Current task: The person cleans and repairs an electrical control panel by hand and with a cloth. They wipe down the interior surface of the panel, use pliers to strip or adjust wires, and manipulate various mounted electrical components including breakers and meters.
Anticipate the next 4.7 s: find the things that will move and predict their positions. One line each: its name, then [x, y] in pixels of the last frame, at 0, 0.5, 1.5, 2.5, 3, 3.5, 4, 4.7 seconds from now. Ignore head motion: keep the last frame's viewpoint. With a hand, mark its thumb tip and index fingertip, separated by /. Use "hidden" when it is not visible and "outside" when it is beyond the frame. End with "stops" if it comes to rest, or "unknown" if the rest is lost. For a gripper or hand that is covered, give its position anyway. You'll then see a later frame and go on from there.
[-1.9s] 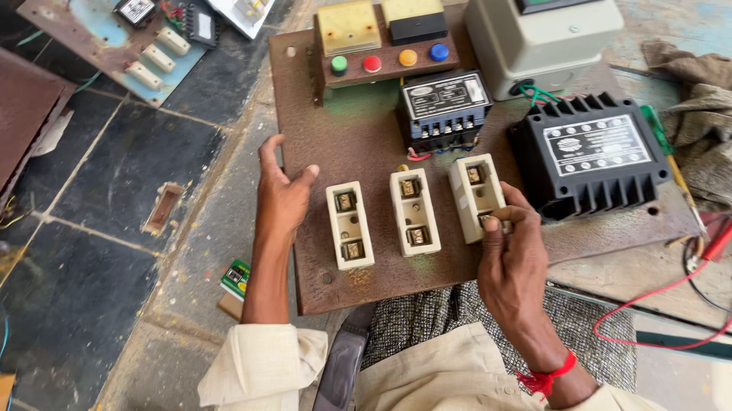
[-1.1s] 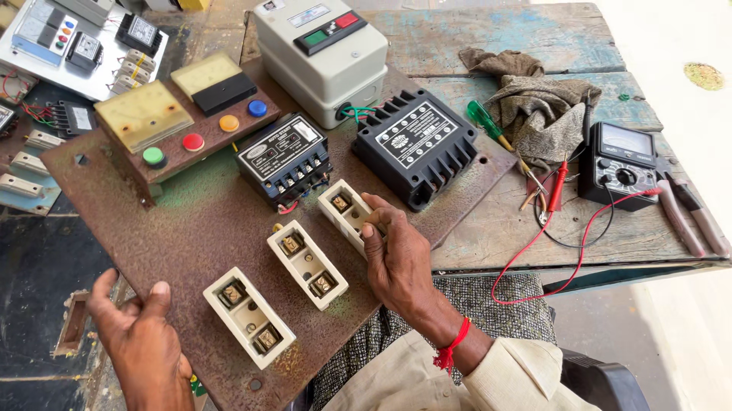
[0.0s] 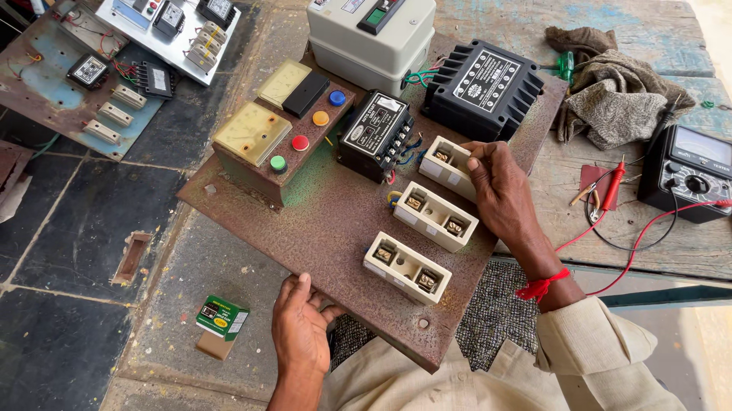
rusty electrical control panel: [377, 171] [366, 172] [301, 134] [252, 164] [256, 155] [253, 160] [238, 161] [219, 81]
left hand: [302, 277]/[312, 267] [317, 266]/[314, 257] [167, 134]/[185, 114] [133, 88]/[113, 51] [184, 88]/[168, 82] [142, 98]/[129, 99] [115, 125]/[105, 123] outside
right hand: [470, 158]/[478, 160] [471, 158]/[477, 158] [498, 119]/[492, 123] [210, 78]/[206, 75] [198, 71]/[194, 69] [163, 57]/[143, 82] [492, 265]/[335, 86] [408, 230]/outside

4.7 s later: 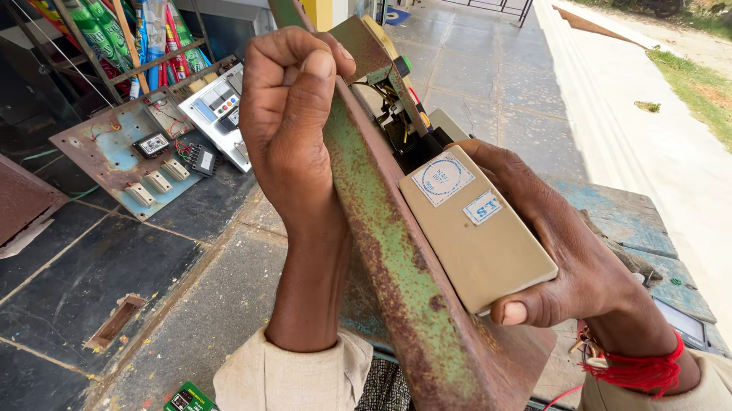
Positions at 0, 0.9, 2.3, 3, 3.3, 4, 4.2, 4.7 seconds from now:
rusty electrical control panel: [395, 200] [428, 180] outside [519, 47] [467, 150] [445, 200] [439, 202] [439, 205]
left hand: [316, 67]/[322, 74] [373, 53]/[371, 55] outside outside [418, 153]/[417, 152] [445, 220]/[450, 221] [443, 226]/[449, 227] [439, 220]/[449, 222]
right hand: [511, 315]/[465, 152] [408, 182]/[412, 149] [486, 77]/[458, 36] [500, 71]/[468, 146] [499, 68]/[459, 147] [486, 173]/[462, 146] [490, 171]/[467, 144] [489, 173]/[468, 149]

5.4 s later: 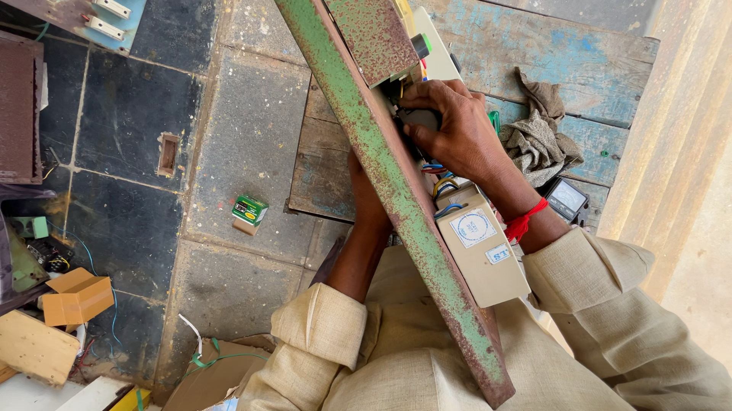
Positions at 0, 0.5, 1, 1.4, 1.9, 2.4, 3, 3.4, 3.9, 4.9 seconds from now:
rusty electrical control panel: [383, 154] [385, 150] [390, 157] [414, 158] [420, 156] [429, 150] [447, 149] [428, 150] stops
left hand: [377, 145]/[391, 136] [377, 146]/[394, 134] [385, 141]/[391, 137] [383, 126]/[388, 125] [392, 127]/[392, 132] [394, 129]/[395, 125] [401, 125]/[400, 129] [392, 125]/[396, 124] [395, 125]/[400, 123] [398, 125]/[403, 124]
right hand: [411, 134]/[410, 99] [414, 137]/[418, 92] [421, 135]/[414, 102] [421, 136]/[411, 108] [416, 135]/[414, 106] [412, 129]/[422, 103] [427, 126]/[439, 97] [424, 130]/[426, 101] stops

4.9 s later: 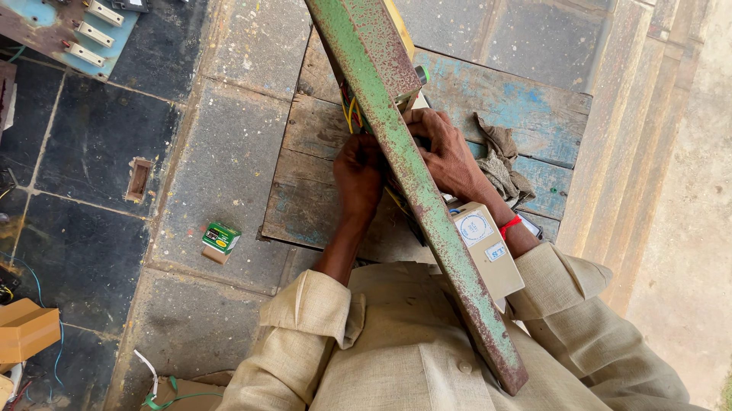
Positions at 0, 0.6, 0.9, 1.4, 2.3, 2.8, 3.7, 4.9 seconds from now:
rusty electrical control panel: [406, 169] [410, 166] [409, 165] [408, 165] [412, 163] [407, 160] [406, 158] [404, 153]
left hand: [377, 145]/[382, 145] [375, 141]/[382, 140] [374, 147]/[379, 144] [378, 144]/[380, 143] [380, 140]/[381, 143] [378, 143]/[380, 143] [378, 136]/[384, 144] [384, 140]/[384, 124]

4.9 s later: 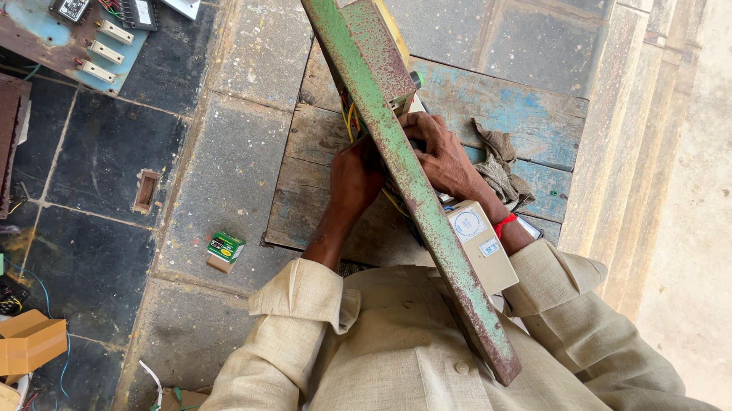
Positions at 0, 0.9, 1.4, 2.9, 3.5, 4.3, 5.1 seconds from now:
rusty electrical control panel: [404, 166] [395, 166] [403, 161] [413, 174] [427, 184] [361, 176] [345, 159]
left hand: [384, 153]/[384, 139] [392, 160]/[387, 143] [391, 165]/[384, 139] [429, 171]/[428, 152] [443, 194]/[438, 184] [420, 228]/[395, 218] [332, 185]/[334, 186]
right hand: [399, 151]/[402, 125] [412, 153]/[397, 125] [408, 143]/[401, 121] [430, 144]/[413, 114] [471, 193]/[463, 187] [450, 230]/[439, 241] [475, 194]/[468, 191]

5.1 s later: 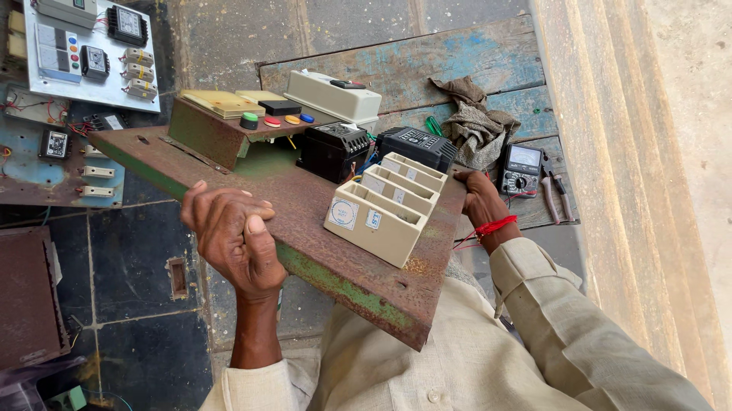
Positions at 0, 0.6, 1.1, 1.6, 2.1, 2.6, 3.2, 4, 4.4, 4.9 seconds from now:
rusty electrical control panel: [309, 194] [314, 197] [312, 200] [347, 193] [403, 192] [401, 193] [407, 188] [376, 197] [369, 208] [376, 211]
left hand: [254, 217]/[271, 217] [229, 253]/[244, 244] [224, 261]/[167, 268] [249, 275]/[209, 254] [323, 285]/[314, 262] [332, 196]/[324, 181] [412, 145]/[391, 167] [390, 166]/[383, 177] [388, 166]/[381, 176] [399, 170]/[382, 182]
right hand: [455, 171]/[449, 171] [460, 111]/[464, 112] [445, 109]/[452, 103] [462, 85]/[468, 76] [489, 81]/[502, 65] [477, 81]/[491, 66] [494, 93]/[467, 85] [431, 139]/[423, 109] [424, 161]/[401, 156] [412, 196]/[397, 192]

